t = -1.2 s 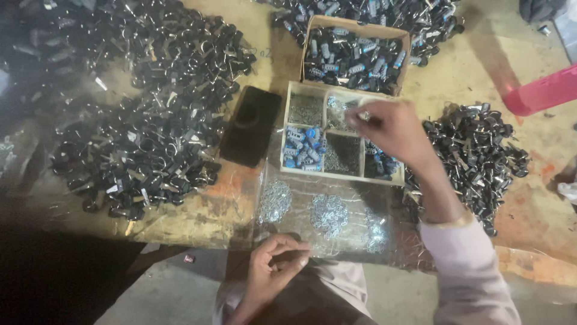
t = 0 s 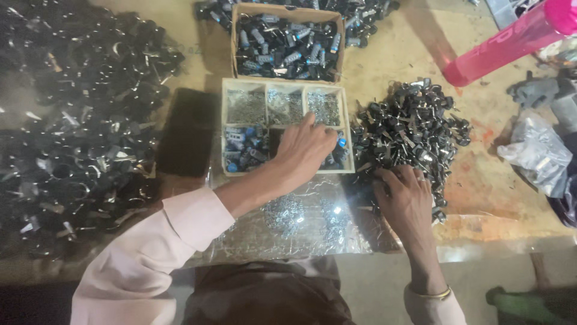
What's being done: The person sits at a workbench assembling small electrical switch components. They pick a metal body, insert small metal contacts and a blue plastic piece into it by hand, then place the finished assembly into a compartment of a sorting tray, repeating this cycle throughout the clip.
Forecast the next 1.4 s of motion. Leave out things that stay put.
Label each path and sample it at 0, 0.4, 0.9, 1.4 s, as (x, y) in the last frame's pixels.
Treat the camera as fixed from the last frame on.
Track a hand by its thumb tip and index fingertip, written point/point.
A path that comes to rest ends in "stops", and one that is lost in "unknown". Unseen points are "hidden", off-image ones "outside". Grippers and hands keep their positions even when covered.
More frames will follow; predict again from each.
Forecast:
small metal cylinder with blue tip: hidden (322, 158) (281, 163) (289, 156)
metal key with black head: hidden (369, 186) (328, 187) (329, 183)
left hand: (316, 145)/(321, 139) (319, 158)/(328, 149) (279, 168)/(280, 158) (284, 165)/(287, 149)
right hand: (379, 184)/(379, 171) (373, 180)/(377, 174) (337, 195)/(344, 184) (331, 193)/(330, 184)

